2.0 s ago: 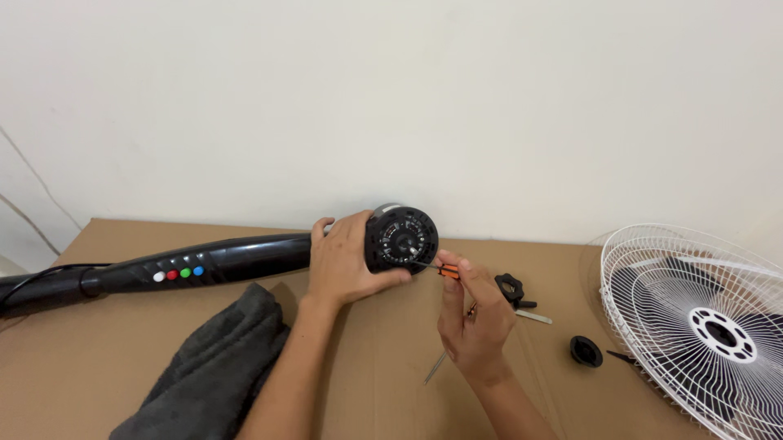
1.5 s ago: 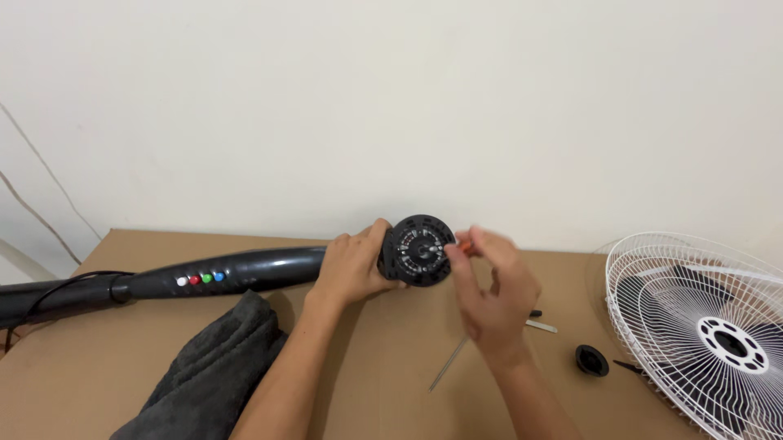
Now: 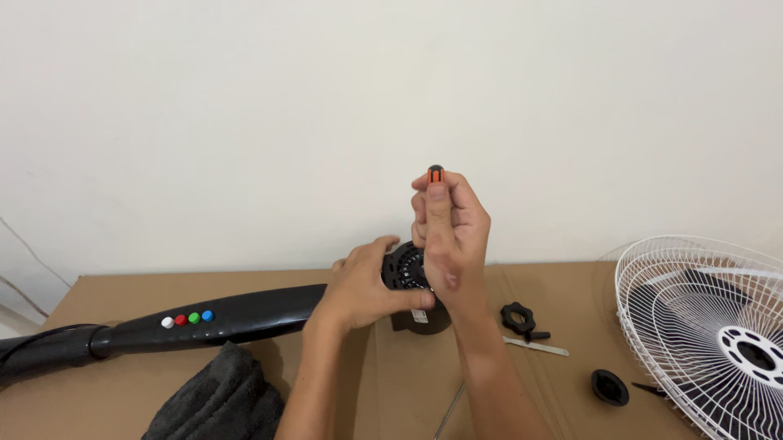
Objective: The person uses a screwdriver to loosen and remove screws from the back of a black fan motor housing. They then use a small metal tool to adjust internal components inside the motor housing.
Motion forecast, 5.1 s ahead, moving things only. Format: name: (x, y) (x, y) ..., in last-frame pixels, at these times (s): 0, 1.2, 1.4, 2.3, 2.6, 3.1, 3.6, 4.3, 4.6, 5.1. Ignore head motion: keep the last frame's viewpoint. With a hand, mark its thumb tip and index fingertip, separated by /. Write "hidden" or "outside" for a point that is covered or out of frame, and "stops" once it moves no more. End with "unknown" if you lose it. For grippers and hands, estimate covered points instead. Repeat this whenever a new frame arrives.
large orange and black screwdriver: (436, 186) (435, 192) (429, 193) (428, 203) (428, 193) (426, 195) (425, 203) (425, 193) (431, 198) (434, 202)
left hand: (432, 305)/(393, 244) (432, 273)/(438, 257) (436, 280)/(440, 262) (438, 282)/(442, 270) (434, 280)/(439, 271) (434, 281)/(440, 269) (434, 284)/(439, 273) stops
right hand: (435, 182)/(415, 186) (430, 191)/(419, 198) (428, 191)/(413, 210) (442, 188)/(415, 214) (426, 194)/(422, 208) (426, 197)/(425, 202) (443, 191)/(410, 215) (428, 196)/(414, 199) (426, 201)/(419, 209) (424, 199)/(428, 205)

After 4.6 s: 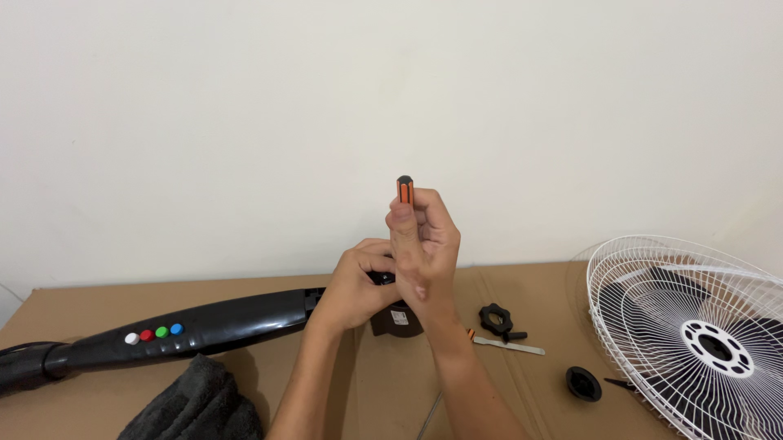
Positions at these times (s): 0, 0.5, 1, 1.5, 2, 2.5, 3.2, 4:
right hand: (400, 203)/(394, 211) (397, 202)/(402, 207) (397, 212)/(396, 197) (417, 202)/(393, 196) (413, 199)/(407, 197) (422, 192)/(397, 202) (425, 192)/(396, 199) (416, 200)/(410, 184)

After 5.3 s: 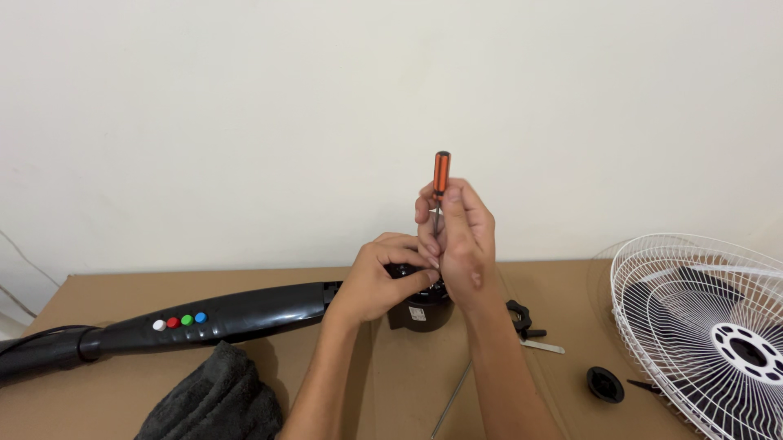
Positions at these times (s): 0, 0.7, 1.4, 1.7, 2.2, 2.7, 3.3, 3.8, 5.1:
black fan stand with motor housing: (268, 308) (267, 308) (270, 308) (268, 307) (267, 309) (274, 325) (274, 317) (275, 320) (276, 323)
large orange and black screwdriver: (439, 196) (444, 190) (470, 185) (499, 198) (541, 265) (540, 315) (516, 329) (511, 327) (507, 322)
left hand: (434, 280)/(433, 269) (437, 279)/(432, 270) (431, 277)/(431, 270) (411, 269)/(419, 268) (448, 332)/(422, 226) (436, 330)/(429, 258) (429, 331)/(435, 265) stops
right hand: (454, 185)/(425, 198) (449, 192)/(430, 183) (465, 185)/(443, 184) (511, 181)/(483, 181) (545, 237)/(538, 244) (541, 305)/(537, 303) (513, 325)/(509, 318) (515, 322)/(508, 318) (512, 315)/(507, 312)

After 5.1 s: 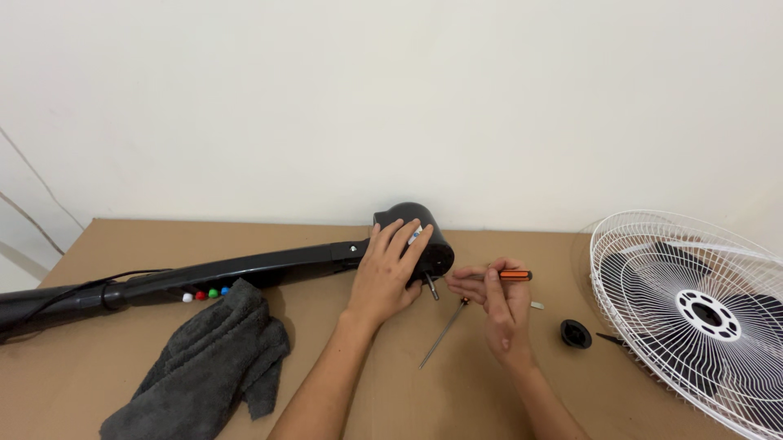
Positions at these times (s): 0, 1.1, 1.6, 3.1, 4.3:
black fan stand with motor housing: (286, 265) (285, 266) (285, 265) (276, 254) (274, 252)
large orange and black screwdriver: (489, 276) (490, 277) (490, 277) (466, 275) (433, 274)
left hand: (416, 282)/(429, 225) (417, 281)/(428, 226) (415, 282)/(428, 226) (405, 221)/(375, 219) (403, 213)/(374, 229)
right hand: (494, 270)/(490, 267) (496, 270)/(490, 270) (495, 273)/(488, 271) (486, 301)/(482, 254) (439, 292)/(437, 262)

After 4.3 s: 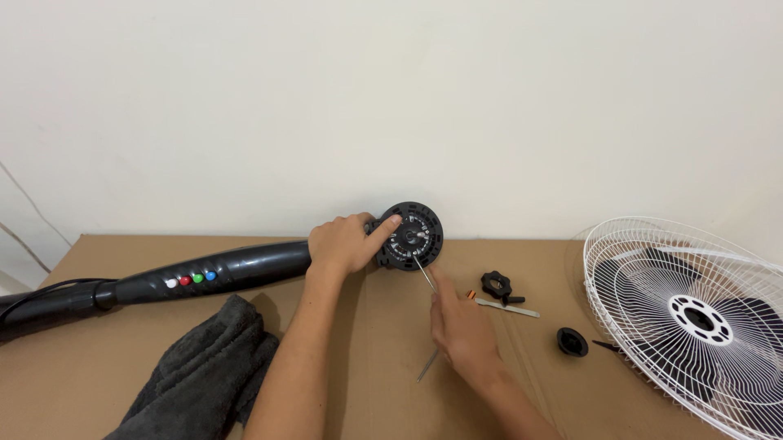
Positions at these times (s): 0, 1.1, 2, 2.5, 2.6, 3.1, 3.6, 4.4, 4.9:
large orange and black screwdriver: (431, 282) (433, 278) (431, 278) (457, 261) (483, 261) (504, 297) (518, 267) (555, 243) (481, 248)
left hand: (399, 221)/(370, 237) (402, 221)/(373, 236) (402, 222)/(372, 236) (400, 221)/(370, 237) (399, 222)/(371, 237) (400, 229)/(372, 231) (399, 230)/(372, 229) (397, 228)/(371, 229) (402, 234)/(373, 219)
right hand: (436, 300)/(434, 271) (435, 287)/(430, 257) (432, 293)/(419, 253) (461, 289)/(454, 241) (481, 275)/(479, 256) (504, 319)/(506, 319) (502, 279)/(507, 272) (552, 257)/(541, 258) (484, 279)/(477, 257)

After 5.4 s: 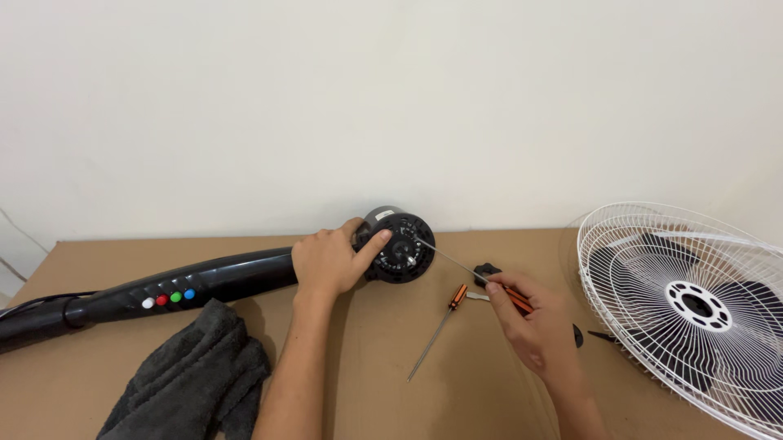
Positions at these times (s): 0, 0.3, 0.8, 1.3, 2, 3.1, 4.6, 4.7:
large orange and black screwdriver: (480, 277) (481, 282) (479, 285) (456, 298) (444, 308) (447, 316) (444, 303) (444, 303)
left hand: (387, 234)/(360, 227) (388, 235)/(359, 227) (390, 236)/(359, 225) (398, 258)/(360, 219) (395, 263)/(372, 219) (394, 267)/(372, 220) (415, 233)/(398, 210) (416, 234)/(397, 209)
right hand: (491, 289)/(489, 281) (493, 291)/(491, 286) (492, 291)/(492, 287) (469, 299)/(464, 314) (452, 328)/(437, 315) (458, 328)/(443, 323) (459, 331)/(446, 307) (460, 332)/(446, 307)

